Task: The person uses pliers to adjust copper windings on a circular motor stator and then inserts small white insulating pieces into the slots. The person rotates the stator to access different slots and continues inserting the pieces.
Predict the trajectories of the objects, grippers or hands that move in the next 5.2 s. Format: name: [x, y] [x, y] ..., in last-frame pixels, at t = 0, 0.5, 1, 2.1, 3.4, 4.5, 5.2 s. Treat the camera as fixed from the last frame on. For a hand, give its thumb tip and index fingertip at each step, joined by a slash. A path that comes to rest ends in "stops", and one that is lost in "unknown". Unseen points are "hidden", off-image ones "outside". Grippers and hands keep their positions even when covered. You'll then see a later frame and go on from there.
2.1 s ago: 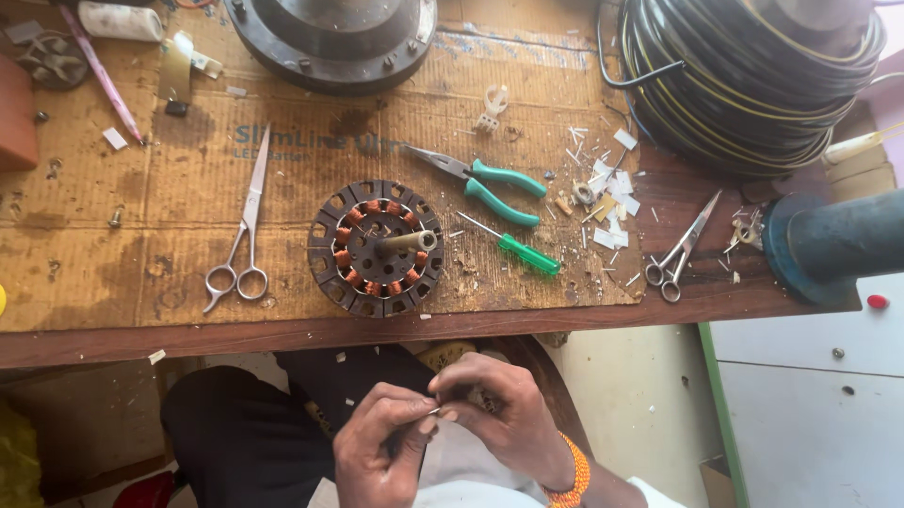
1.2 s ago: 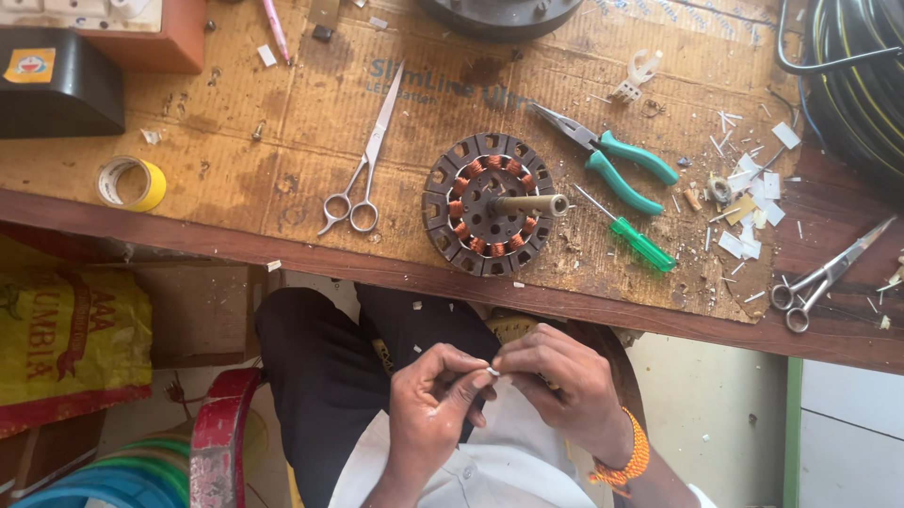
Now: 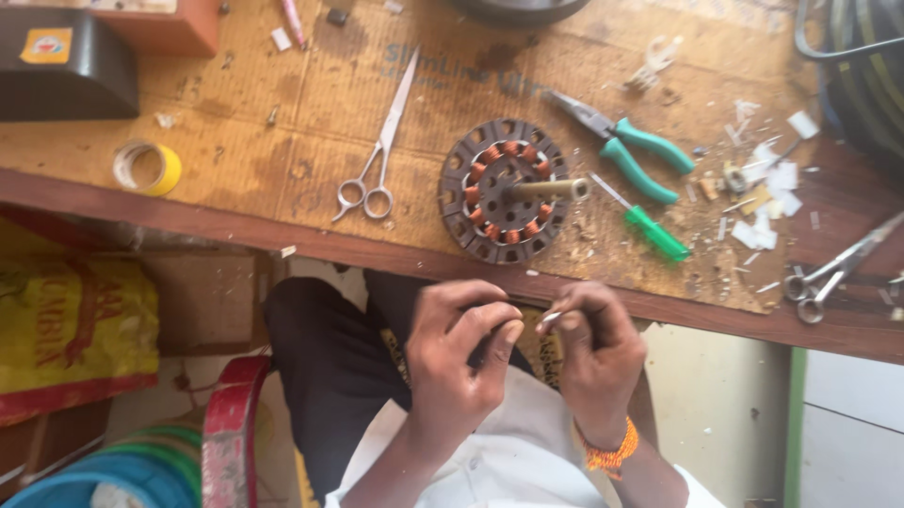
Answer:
round motor stator with copper windings and shaft: [506, 190] [501, 185] [489, 184] [495, 189] [510, 191] [510, 190] [502, 186]
small white insulating piece: [549, 319] [595, 265] [534, 219] [536, 221] hidden hidden hidden
left hand: [517, 322]/[513, 310] [523, 240]/[513, 233] [496, 247]/[482, 250] [494, 267]/[485, 273] [490, 266]/[484, 268] [491, 257]/[480, 264] [523, 266]/[506, 267]
right hand: [565, 307]/[564, 307] [610, 263]/[607, 253] [544, 213]/[551, 207] [547, 222]/[546, 215] [549, 222]/[541, 198] [539, 220]/[533, 195] [531, 258]/[523, 239]

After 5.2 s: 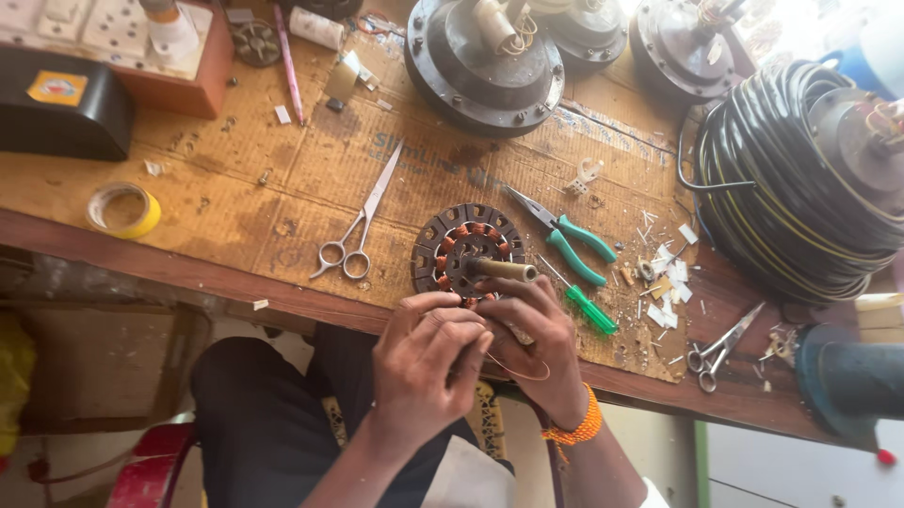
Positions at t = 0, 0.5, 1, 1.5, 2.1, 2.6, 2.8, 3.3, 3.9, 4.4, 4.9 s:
left hand: [488, 331]/[475, 331] [407, 311]/[407, 317] [322, 328]/[320, 333] [531, 372]/[513, 312] [462, 330]/[465, 342] [496, 319]/[498, 284] [495, 311]/[491, 276] [488, 300]/[479, 294] [494, 298]/[475, 296] [496, 302]/[477, 282] [487, 308]/[482, 279]
right hand: [487, 325]/[481, 307] [490, 317]/[488, 314] [521, 298]/[516, 299] [520, 284]/[524, 277] [475, 342]/[487, 328] [595, 294]/[586, 297] [585, 339]/[572, 344] [573, 348]/[563, 343] [582, 338]/[573, 340] [532, 313]/[541, 312] [532, 314]/[546, 317]

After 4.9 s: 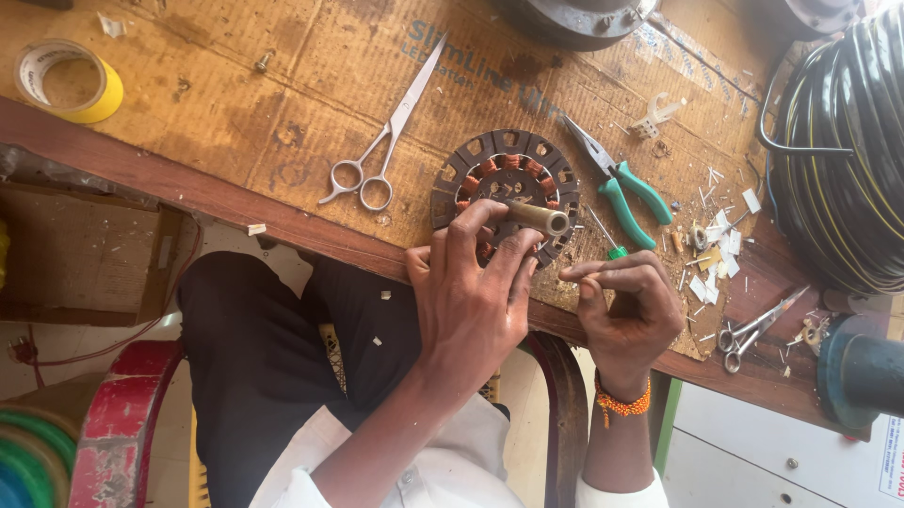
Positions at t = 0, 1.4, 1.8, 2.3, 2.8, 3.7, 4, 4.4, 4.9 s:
left hand: [532, 266]/[534, 232] [528, 266]/[536, 233] [532, 267]/[543, 238] [532, 262]/[543, 241] [541, 263]/[551, 250] [530, 267]/[543, 245] stops
right hand: [583, 279]/[598, 284] [570, 274]/[587, 282] [558, 278]/[576, 284] [561, 274]/[570, 274] [589, 287]/[595, 268] [585, 302]/[586, 276] [591, 282]/[609, 217] [595, 282]/[606, 216] [586, 284]/[611, 262]

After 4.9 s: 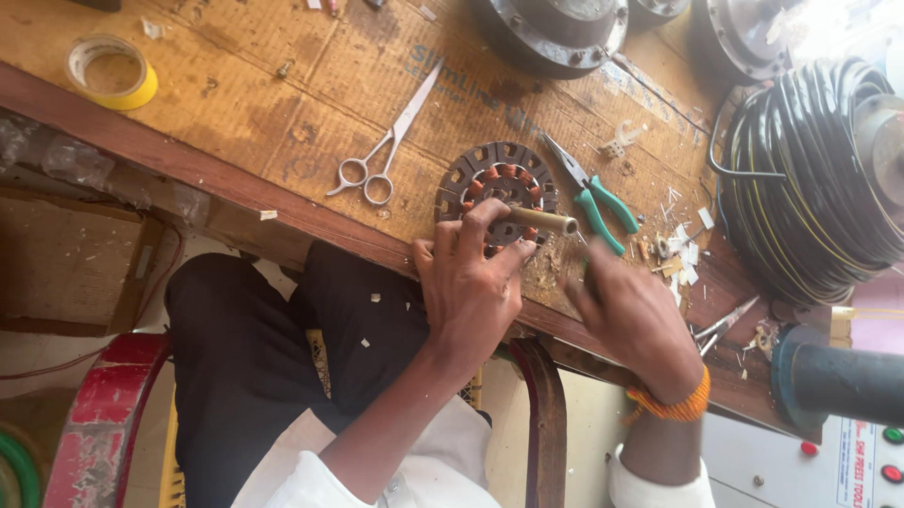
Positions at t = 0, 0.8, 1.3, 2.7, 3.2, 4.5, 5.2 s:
left hand: [521, 263]/[533, 244] [519, 264]/[528, 247] [523, 260]/[530, 246] [521, 266]/[532, 238] [455, 202]/[446, 144] [450, 179]/[452, 159] [568, 294]/[585, 270]
right hand: [567, 284]/[589, 265] [570, 286]/[581, 233] [566, 306]/[570, 285] [794, 285]/[792, 289] [625, 211]/[617, 201] [586, 272]/[583, 271] [603, 282]/[585, 283]

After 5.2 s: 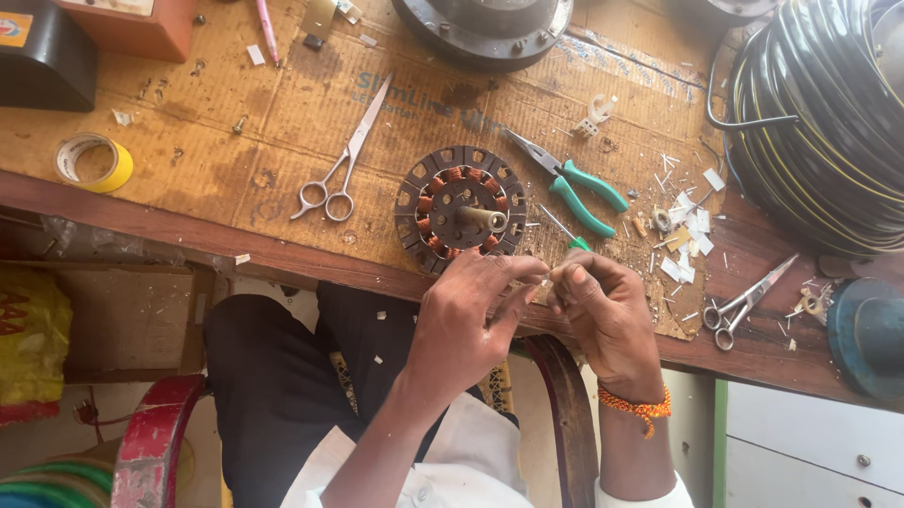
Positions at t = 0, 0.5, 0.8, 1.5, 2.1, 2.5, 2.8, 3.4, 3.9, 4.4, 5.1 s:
left hand: [530, 292]/[538, 266] [533, 287]/[535, 276] [517, 279]/[519, 267] [475, 270]/[478, 235] [486, 254]/[473, 221] [486, 257]/[469, 225] [486, 261]/[475, 227] [484, 263]/[467, 230] [483, 264]/[476, 235] stops
right hand: [575, 273]/[560, 277] [554, 288]/[550, 292] [550, 288]/[546, 281] [596, 300]/[588, 296] [580, 267]/[564, 262] [536, 246]/[535, 251] [522, 256]/[522, 260] [512, 248]/[507, 229] [508, 243]/[507, 234] [507, 241]/[505, 236] [509, 248]/[512, 248]

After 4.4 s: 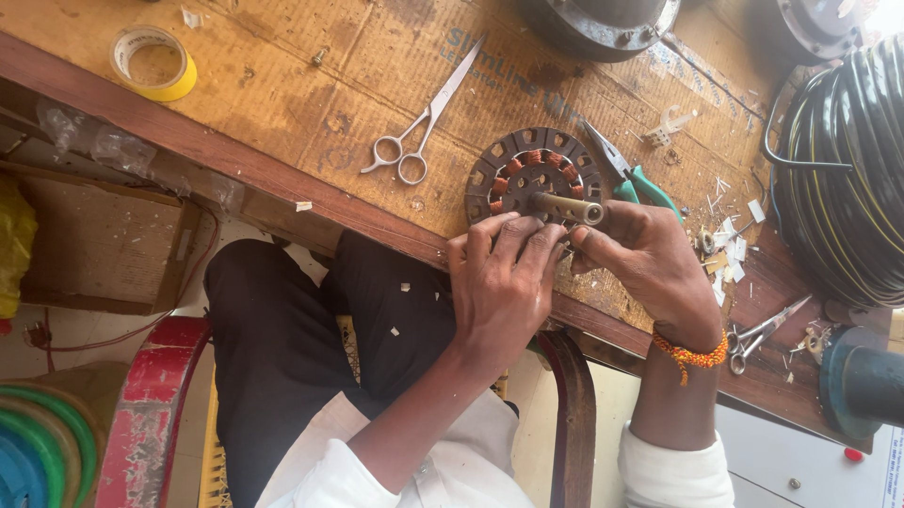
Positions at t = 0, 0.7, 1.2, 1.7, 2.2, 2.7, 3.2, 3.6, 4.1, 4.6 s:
small yellowish bobbin of thin copper wire: hidden hidden hidden [626, 277] [630, 288] [635, 301] [641, 315] [644, 315] stops
right hand: [577, 234]/[570, 227] [577, 241]/[575, 242] [614, 331]/[608, 283] [604, 290]/[614, 255] [581, 317]/[590, 299] [585, 337]/[570, 301] [593, 310]/[571, 269] [585, 339]/[570, 306] [581, 337]/[574, 297] [593, 305]/[585, 248]

